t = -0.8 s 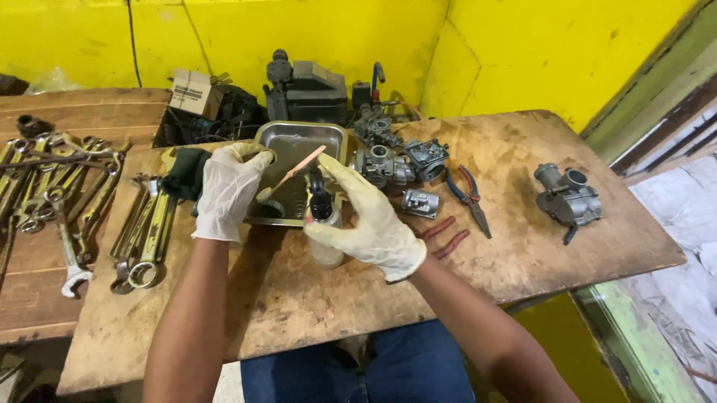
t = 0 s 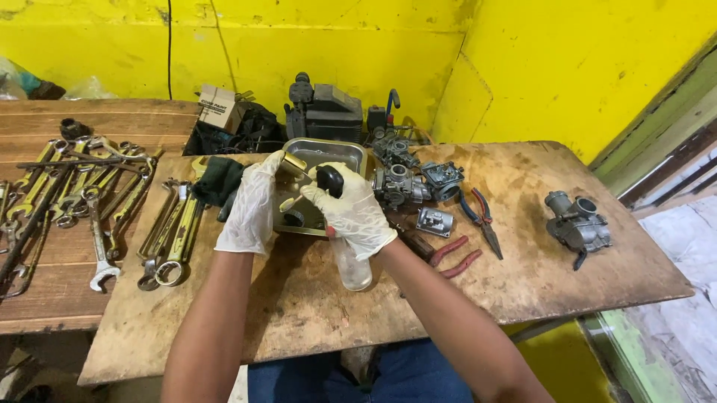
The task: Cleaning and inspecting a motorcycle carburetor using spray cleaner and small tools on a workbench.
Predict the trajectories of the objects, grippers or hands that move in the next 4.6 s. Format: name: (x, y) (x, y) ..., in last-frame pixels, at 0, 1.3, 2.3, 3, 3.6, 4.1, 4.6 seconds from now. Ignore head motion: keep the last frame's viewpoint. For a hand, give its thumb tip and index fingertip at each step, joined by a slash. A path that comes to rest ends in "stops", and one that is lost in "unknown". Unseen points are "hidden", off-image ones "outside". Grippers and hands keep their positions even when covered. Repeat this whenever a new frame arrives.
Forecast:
brass cylindrical carburetor slide: (292, 166) (293, 159) (299, 154) (302, 159) (306, 160) stops
left hand: (288, 153)/(303, 170) (301, 153)/(293, 147) (308, 169)/(287, 142) (308, 180)/(297, 144) (310, 175)/(297, 145) (311, 181)/(303, 151) (313, 178)/(302, 151)
right hand: (305, 186)/(312, 170) (294, 192)/(316, 195) (309, 189)/(332, 193) (294, 185)/(315, 188) (300, 181)/(319, 191) (298, 183)/(320, 191) (308, 182)/(324, 194)

